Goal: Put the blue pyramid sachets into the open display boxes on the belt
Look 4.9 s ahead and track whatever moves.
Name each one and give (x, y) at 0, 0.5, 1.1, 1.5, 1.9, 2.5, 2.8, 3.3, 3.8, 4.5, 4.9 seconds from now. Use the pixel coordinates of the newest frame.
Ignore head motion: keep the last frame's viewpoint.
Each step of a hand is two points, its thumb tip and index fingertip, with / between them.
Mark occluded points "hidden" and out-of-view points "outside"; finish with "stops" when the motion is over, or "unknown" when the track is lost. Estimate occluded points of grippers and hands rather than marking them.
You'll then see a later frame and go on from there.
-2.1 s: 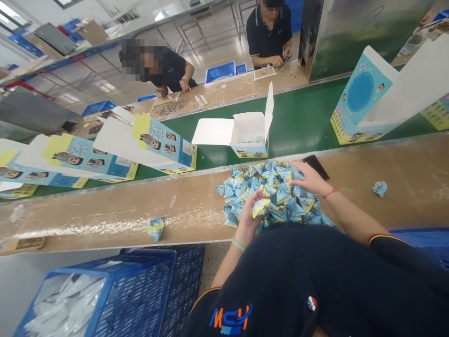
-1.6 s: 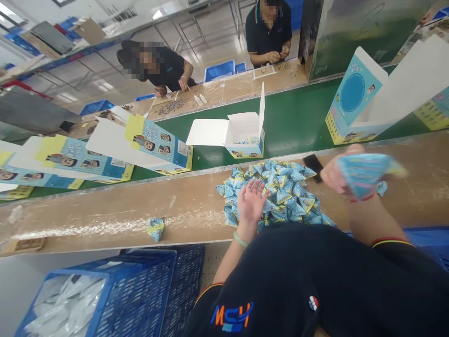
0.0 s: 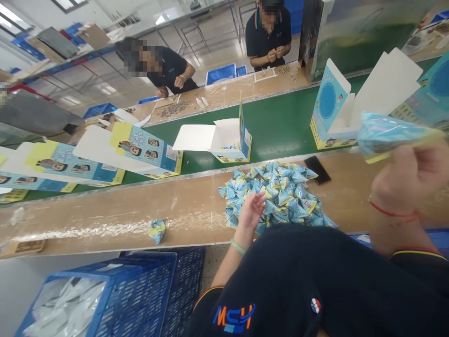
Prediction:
blue pyramid sachet: (393, 135) (295, 175) (282, 194) (278, 196) (298, 175) hidden hidden hidden hidden hidden hidden
open blue display box: (231, 142) (231, 142) (210, 144) (199, 153) (209, 146) (197, 142) stops
open blue display box: (338, 117) (338, 117) (338, 117) (338, 117) (338, 117) (338, 117) (338, 117) (323, 116) (313, 126) (303, 116) (303, 116)
left hand: (256, 191)/(257, 195) (240, 183)/(241, 186) (235, 171)/(236, 163) (235, 172)/(234, 165) (237, 162)/(233, 154) (283, 177)/(279, 175) (277, 156)/(277, 152) (294, 164)/(297, 154) (290, 172)/(291, 161) (282, 167)/(283, 159) (281, 179)/(283, 172)
right hand: (378, 148)/(370, 150) (307, 175)/(308, 182) (290, 189)/(293, 196) (281, 190)/(290, 194) (300, 172)/(303, 177) (289, 177)/(290, 181) (294, 176)/(292, 178) (322, 184)/(318, 190) (309, 167)/(310, 172) (300, 181)/(299, 175) (290, 178)/(289, 174)

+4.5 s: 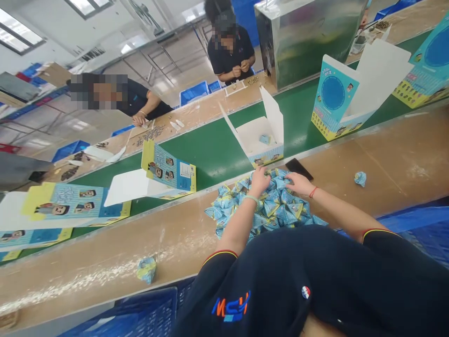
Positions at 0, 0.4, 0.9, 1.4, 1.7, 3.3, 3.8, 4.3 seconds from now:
blue pyramid sachet: hidden (275, 179) (343, 131) (332, 123) (327, 119) hidden hidden hidden
blue pyramid sachet: hidden hidden hidden hidden hidden (252, 193) (254, 192) (247, 180)
left hand: (266, 176)/(266, 167) (268, 188)/(269, 179) (268, 188)/(267, 180) (265, 190)/(266, 181) (267, 189)/(268, 180) (253, 193)/(252, 189) (255, 194)/(254, 188) (250, 181)/(246, 175)
right hand: (286, 185)/(284, 180) (276, 185)/(275, 180) (338, 138)/(350, 126) (345, 103)/(363, 90) (303, 166)/(300, 162) outside (400, 103)/(396, 103) (305, 186)/(305, 186)

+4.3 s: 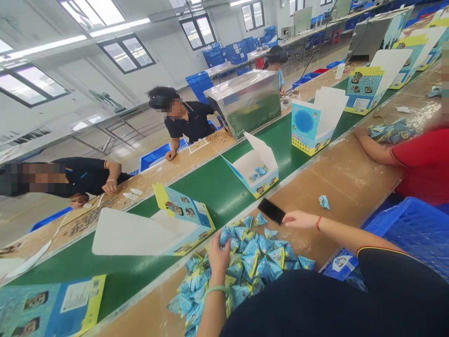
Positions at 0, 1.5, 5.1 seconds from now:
blue pyramid sachet: (225, 237) (257, 286) hidden
left hand: (228, 238)/(224, 231) (241, 272)/(252, 257) unknown
right hand: (284, 225)/(284, 223) (251, 302)/(256, 288) outside

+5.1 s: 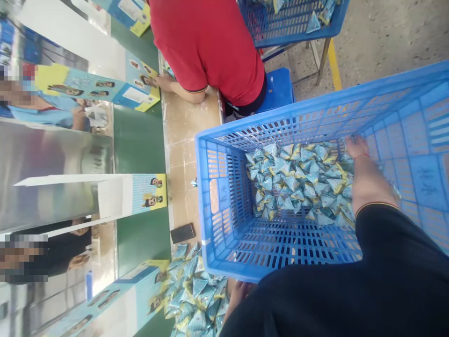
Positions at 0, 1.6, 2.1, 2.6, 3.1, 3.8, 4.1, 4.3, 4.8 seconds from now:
blue plastic crate of sachets: hidden (317, 195) (325, 193) (267, 222) (250, 246) (166, 315) outside stops
right hand: (342, 139)/(351, 136) (365, 182)/(371, 176) (329, 188)/(331, 187) (306, 196)/(310, 189) (273, 213)/(268, 195) (275, 211)/(263, 197) (269, 206)/(265, 200) (267, 201)/(266, 194) (190, 300)/(189, 276)

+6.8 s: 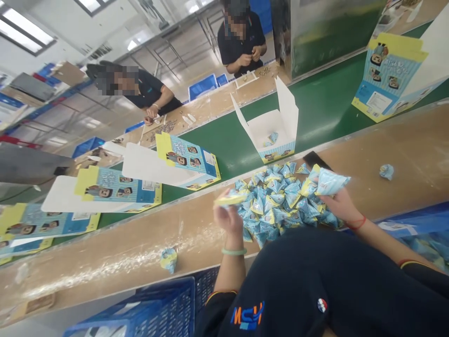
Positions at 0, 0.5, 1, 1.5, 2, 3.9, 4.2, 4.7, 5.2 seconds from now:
handful of blue pyramid sachets: (324, 183) (325, 184) (302, 188) (305, 193) (305, 182) (313, 180) (310, 181) (311, 187) (303, 184)
blue pyramid sachet: hidden hidden (291, 191) (217, 190) hidden hidden hidden hidden hidden
open blue display box: (272, 136) (272, 136) (272, 136) (272, 136) (272, 136) (272, 136) (272, 136) (224, 159) (216, 164)
left hand: (232, 202)/(233, 197) (242, 188)/(246, 193) (304, 197)/(297, 182) (232, 193)/(230, 186) (274, 194)/(263, 182) unknown
right hand: (317, 192)/(312, 183) (317, 193)/(314, 185) (300, 202)/(297, 187) (305, 200)/(302, 197) (304, 193)/(301, 188) (313, 183)/(310, 178) (311, 184)/(307, 179) (309, 187)/(305, 181) (304, 187)/(301, 181)

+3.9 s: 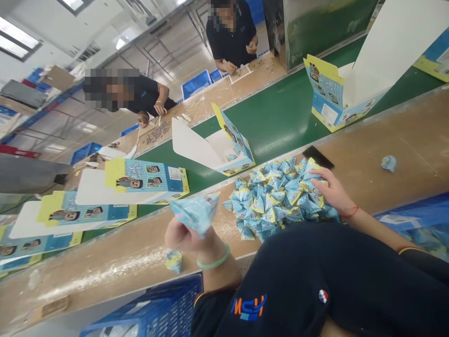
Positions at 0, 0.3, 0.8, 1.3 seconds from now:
handful of blue pyramid sachets: (311, 178) (307, 179) (308, 185) (300, 182)
open blue display box: (232, 150) (232, 150) (220, 159) (212, 165)
right hand: (311, 181)/(308, 176) (308, 182)/(304, 177) (307, 185)/(303, 179) (301, 186)/(299, 179)

